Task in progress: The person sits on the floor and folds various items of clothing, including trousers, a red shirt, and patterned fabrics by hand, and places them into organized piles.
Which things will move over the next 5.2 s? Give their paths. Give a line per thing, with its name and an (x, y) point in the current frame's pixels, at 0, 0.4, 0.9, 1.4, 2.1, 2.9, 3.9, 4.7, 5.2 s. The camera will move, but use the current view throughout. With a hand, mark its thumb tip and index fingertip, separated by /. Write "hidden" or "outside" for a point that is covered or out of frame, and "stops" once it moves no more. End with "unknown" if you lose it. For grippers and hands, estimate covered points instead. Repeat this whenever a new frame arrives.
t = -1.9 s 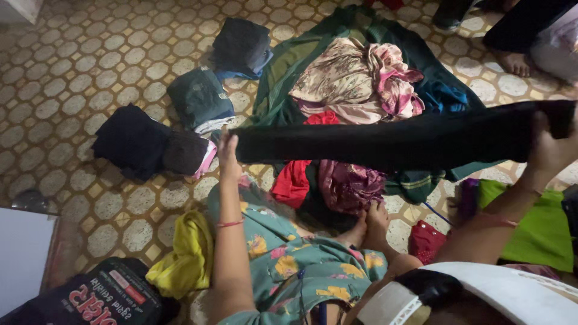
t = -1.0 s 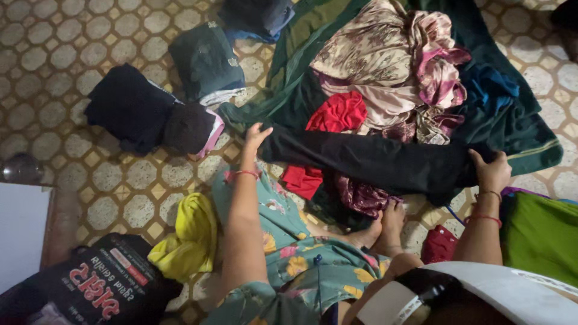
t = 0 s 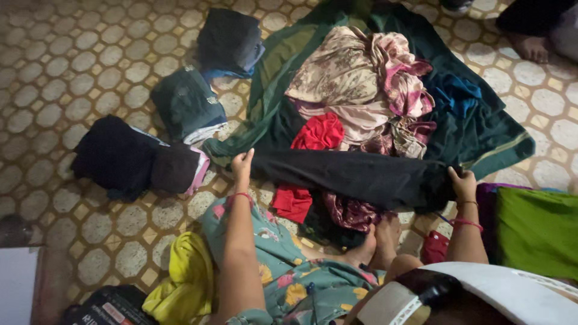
black trousers: (352, 177) (350, 170) (347, 159) (339, 162) (357, 164) (367, 166) (328, 167) (325, 126) (304, 93)
left hand: (253, 145)/(250, 155) (262, 152)/(255, 161) (232, 136)/(227, 134) (255, 128)/(244, 126) (291, 141)/(284, 146) (291, 151)/(295, 152) (303, 156)/(303, 153) (343, 160)/(342, 143) (240, 121)/(248, 123)
right hand: (444, 160)/(454, 166) (440, 163)/(437, 166) (457, 143)/(454, 145) (415, 141)/(415, 147) (423, 144)/(418, 148) (437, 139)/(435, 138) (353, 155)/(351, 151) (344, 124)/(338, 127) (308, 83)/(303, 82)

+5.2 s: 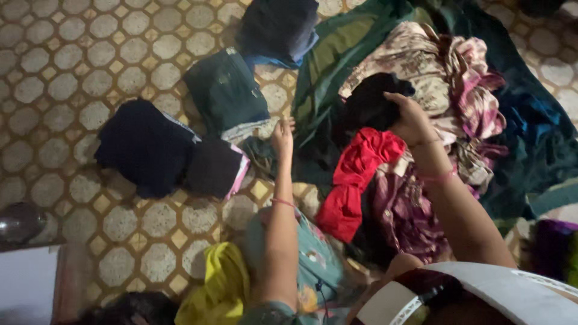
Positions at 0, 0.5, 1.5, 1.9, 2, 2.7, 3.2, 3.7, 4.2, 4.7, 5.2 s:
black trousers: (375, 101) outside (273, 13) stops
brown checked cloth with beige back: (471, 162) (471, 162) (471, 162) (471, 162) (471, 162) (471, 162) (453, 169) (426, 209) (442, 188) (463, 199) (458, 237)
cream and pink patterned satin fabric: (429, 90) (429, 90) (424, 81) (429, 83) (434, 88) (489, 129) stops
left hand: (284, 119)/(290, 120) (278, 119)/(292, 120) (287, 118)/(296, 122) (306, 131)/(305, 136) (310, 135)/(309, 140) (414, 193)/(412, 183) (389, 209)/(391, 207) (386, 161)/(396, 161) (406, 178)/(405, 170) (397, 170)/(396, 150) (401, 183)/(405, 163)
right hand: (384, 91)/(375, 88) outside (437, 99)/(453, 86) (429, 112)/(436, 109) (412, 114)/(411, 113) (475, 184)/(474, 181) (440, 175)/(443, 168) (446, 219)/(428, 207) (452, 185)/(445, 176) (510, 187)/(482, 176) (498, 196)/(499, 180)

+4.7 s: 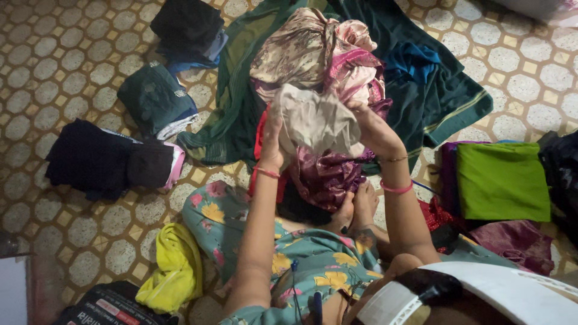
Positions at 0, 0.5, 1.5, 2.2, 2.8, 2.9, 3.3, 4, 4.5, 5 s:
brown checked cloth with beige back: (316, 122) (315, 153) (297, 165) (293, 158) (281, 142) (285, 137) (304, 139) (307, 152) (319, 118) (319, 119)
left hand: (280, 119)/(282, 104) (274, 124)/(270, 106) (279, 95)/(274, 89) (245, 143)/(241, 144) (320, 163)/(299, 138) (300, 158)/(290, 141) (270, 140)/(276, 140) (269, 165)/(266, 159) (259, 120)/(263, 118) (253, 95)/(239, 91)
right hand: (364, 107)/(347, 105) (370, 121)/(368, 107) (329, 145)/(330, 137) (326, 150)/(325, 141) (328, 138)/(318, 123) (333, 130)/(327, 116) (360, 122)/(353, 120) (345, 143)/(346, 142) (378, 79)/(376, 81) (399, 87)/(395, 77)

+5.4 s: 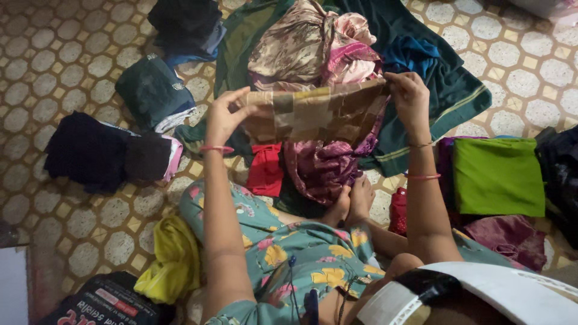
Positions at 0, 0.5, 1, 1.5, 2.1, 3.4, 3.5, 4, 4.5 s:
brown checked cloth with beige back: (314, 113) (311, 115) (327, 26) (318, 157) (332, 106) (325, 141) (323, 141) (321, 125) (319, 124)
left hand: (253, 107)/(247, 90) (238, 97)/(231, 95) (241, 57)/(243, 51) (255, 157)/(261, 156) (267, 127)/(273, 122) (302, 160)/(299, 140) (292, 162)/(290, 145) (266, 130)/(266, 130) (259, 122)/(258, 124)
right hand: (393, 85)/(388, 74) (393, 87)/(387, 80) (420, 49)/(413, 36) (393, 140)/(387, 135) (413, 112)/(407, 107) (337, 156)/(336, 135) (353, 152)/(351, 133) (383, 105)/(380, 98) (376, 101)/(376, 101)

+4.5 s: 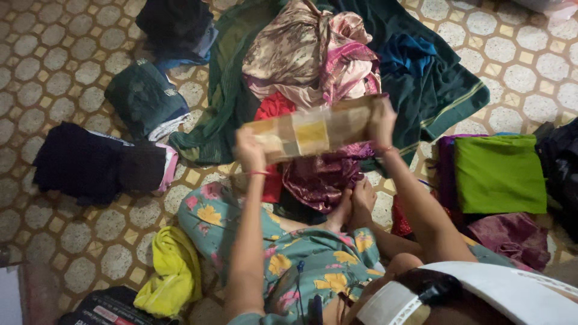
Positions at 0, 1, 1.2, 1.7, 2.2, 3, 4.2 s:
brown checked cloth with beige back: (314, 130) (315, 140) (317, 140) (312, 139) (317, 151) (311, 148) (331, 176)
left hand: (253, 131)/(253, 133) (309, 124)/(301, 125) (314, 125)/(305, 126) (304, 130)/(298, 121) (309, 141)/(316, 131) (285, 137)/(285, 140) (325, 172)/(321, 166)
right hand: (371, 104)/(370, 105) (319, 127)/(325, 122) (317, 128)/(319, 121) (320, 127)/(316, 117) (314, 155)/(310, 145) (339, 113)/(332, 116) (369, 107)/(394, 63)

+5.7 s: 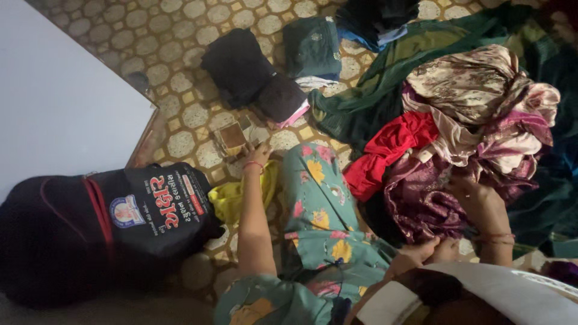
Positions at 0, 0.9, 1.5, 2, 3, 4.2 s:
brown checked cloth with beige back: (238, 136) (251, 133) stops
red shirt: (388, 152) (388, 152) (421, 143) (482, 158) (549, 190) outside
left hand: (270, 149)/(264, 141) (377, 155)/(376, 136) (402, 162)/(393, 151) (432, 155)/(429, 155) (446, 208)/(447, 187) (400, 130)/(396, 128)
right hand: (450, 188)/(454, 180) (452, 192)/(454, 191) (440, 185)/(441, 175) (433, 182)/(440, 159) (507, 185)/(510, 179) outside

